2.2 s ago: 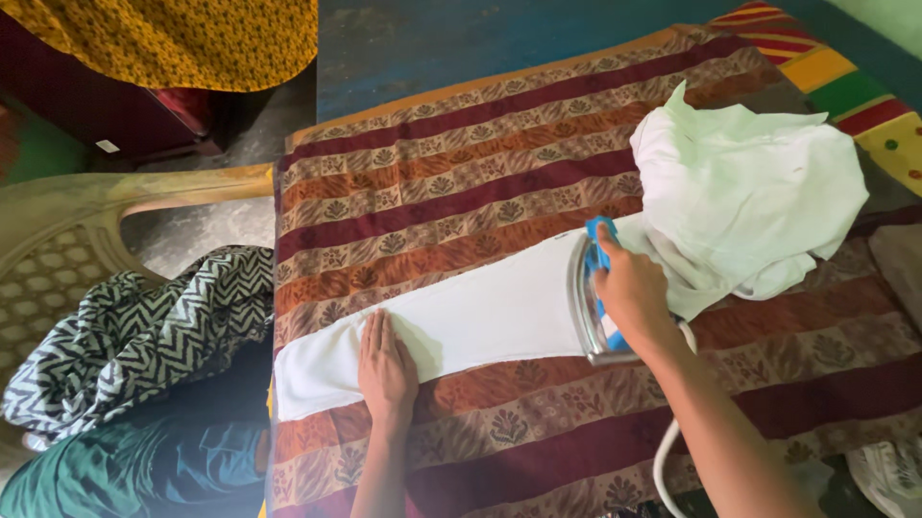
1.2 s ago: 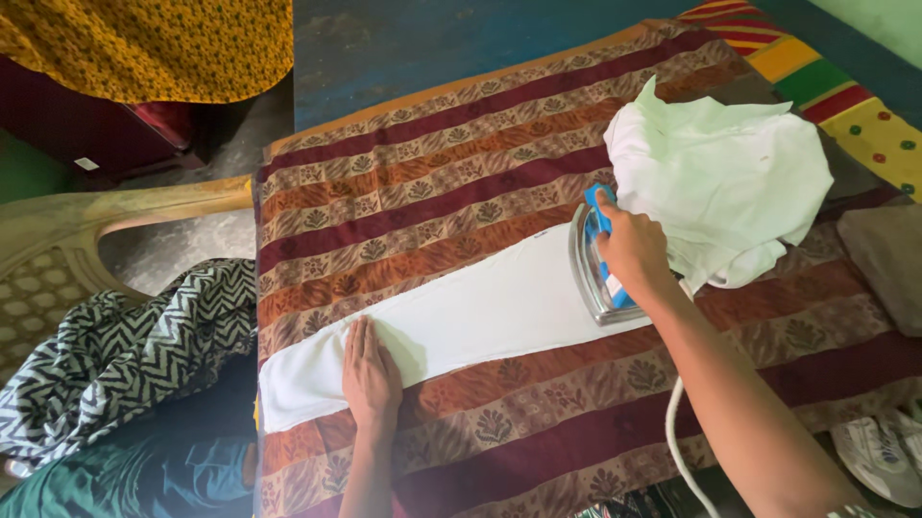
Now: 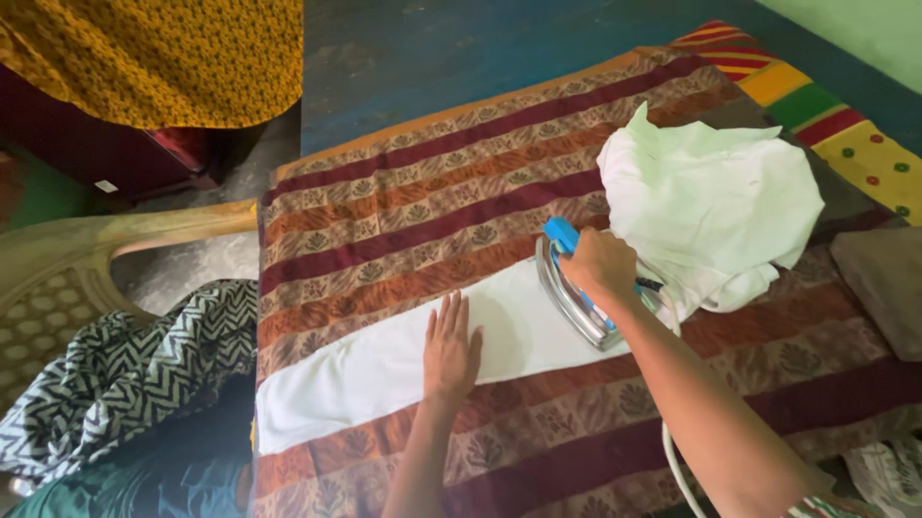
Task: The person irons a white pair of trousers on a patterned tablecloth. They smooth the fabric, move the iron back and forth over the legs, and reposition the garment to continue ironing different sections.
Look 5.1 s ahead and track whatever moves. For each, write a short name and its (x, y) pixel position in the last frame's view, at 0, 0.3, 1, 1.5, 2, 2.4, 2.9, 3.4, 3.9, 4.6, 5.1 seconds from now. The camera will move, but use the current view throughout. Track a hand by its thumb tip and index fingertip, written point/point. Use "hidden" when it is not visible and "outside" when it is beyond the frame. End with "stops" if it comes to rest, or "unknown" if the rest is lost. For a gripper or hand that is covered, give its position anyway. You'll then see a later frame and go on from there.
blue and silver iron: (583, 285) (571, 277) (545, 280) (541, 273) (566, 284) (587, 307) (593, 319) (592, 325) (593, 339) (676, 423) (779, 365)
left hand: (476, 331)/(460, 301) (462, 336)/(432, 307) (461, 341)/(427, 314) (457, 341)/(425, 315) (452, 348)/(423, 321) (461, 357)/(451, 331) (477, 393)/(481, 375) (475, 393)/(478, 378) (467, 391)/(471, 379) (523, 358)/(526, 339) (556, 374)/(553, 350)
right hand: (562, 254)/(583, 249) (557, 266)/(566, 258) (542, 272)/(548, 262) (535, 250)/(547, 249) (577, 249)/(583, 249) (594, 267)/(599, 269) (595, 275)/(599, 282) (585, 285)/(599, 287) (579, 295)/(589, 298) (635, 384)/(642, 371) (738, 335)/(742, 319)

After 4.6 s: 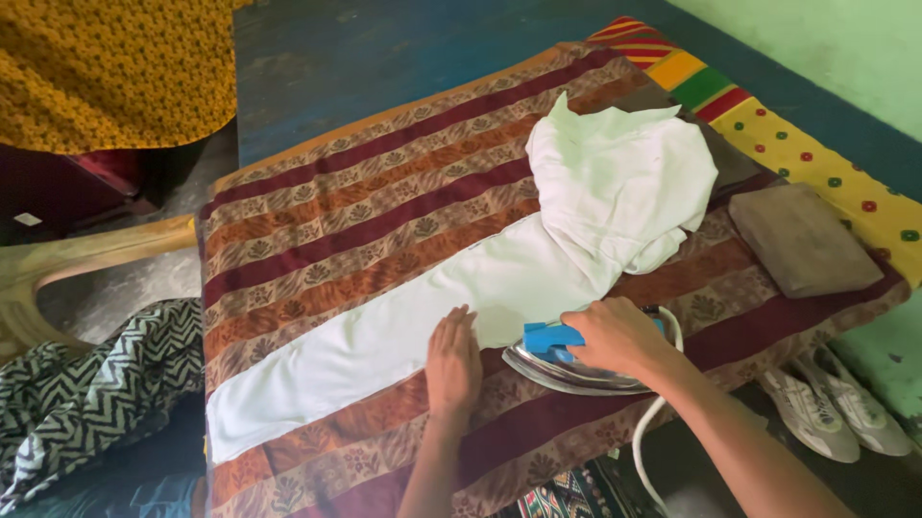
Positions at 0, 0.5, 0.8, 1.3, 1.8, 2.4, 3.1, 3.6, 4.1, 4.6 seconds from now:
blue and silver iron: (583, 355) (632, 303) (741, 239) (858, 218) (860, 230) (790, 229) stops
white trousers: (555, 248) (555, 248) (555, 248) (555, 248) (555, 248) (549, 245) (495, 227) (437, 179) (408, 89) (481, 208)
left hand: (470, 335)/(471, 316) (503, 346)/(499, 325) (500, 347)/(497, 327) (497, 346)/(498, 328) (496, 347)/(495, 327) (477, 326)/(484, 311) (323, 241)/(323, 221) (180, 182)/(195, 161) (108, 56)/(111, 26) (293, 301)/(323, 273)
right hand: (573, 345)/(579, 332) (655, 287)/(657, 273) (761, 234)/(761, 236) (884, 235)/(897, 225) (880, 250)/(891, 249) (709, 258)/(714, 232) (611, 174)/(620, 148) (603, 58)/(602, 47) outside (641, 204)/(629, 194)

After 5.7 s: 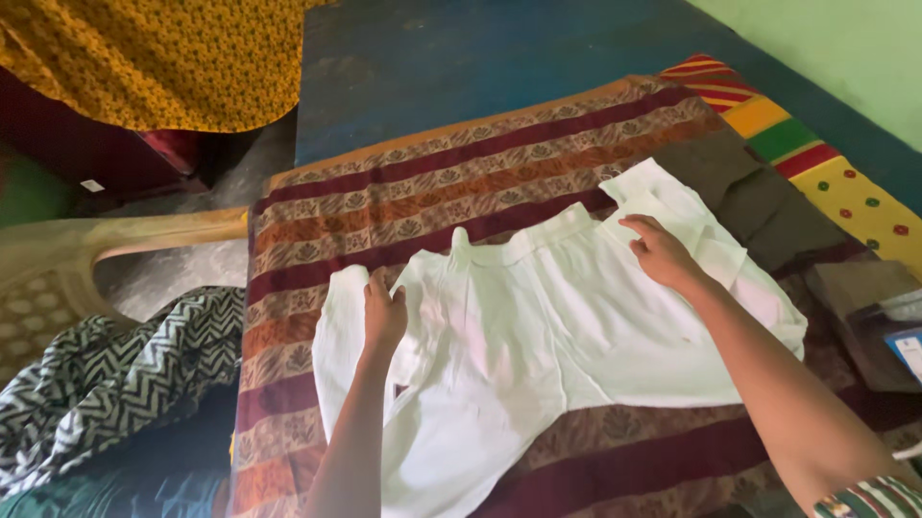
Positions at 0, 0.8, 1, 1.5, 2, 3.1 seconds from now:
white trousers: (547, 331) (548, 310) (548, 306) (530, 309) (532, 306) (527, 325)
left hand: (402, 288)/(383, 266) (396, 257)/(380, 246) (363, 296)/(329, 280) (273, 388)/(253, 370) (377, 413)/(367, 401) (393, 339)/(371, 313)
right hand: (631, 242)/(619, 221) (600, 207)/(610, 180) (596, 255)/(597, 232) (604, 377)/(596, 335) (641, 371)/(610, 339) (624, 311)/(652, 272)

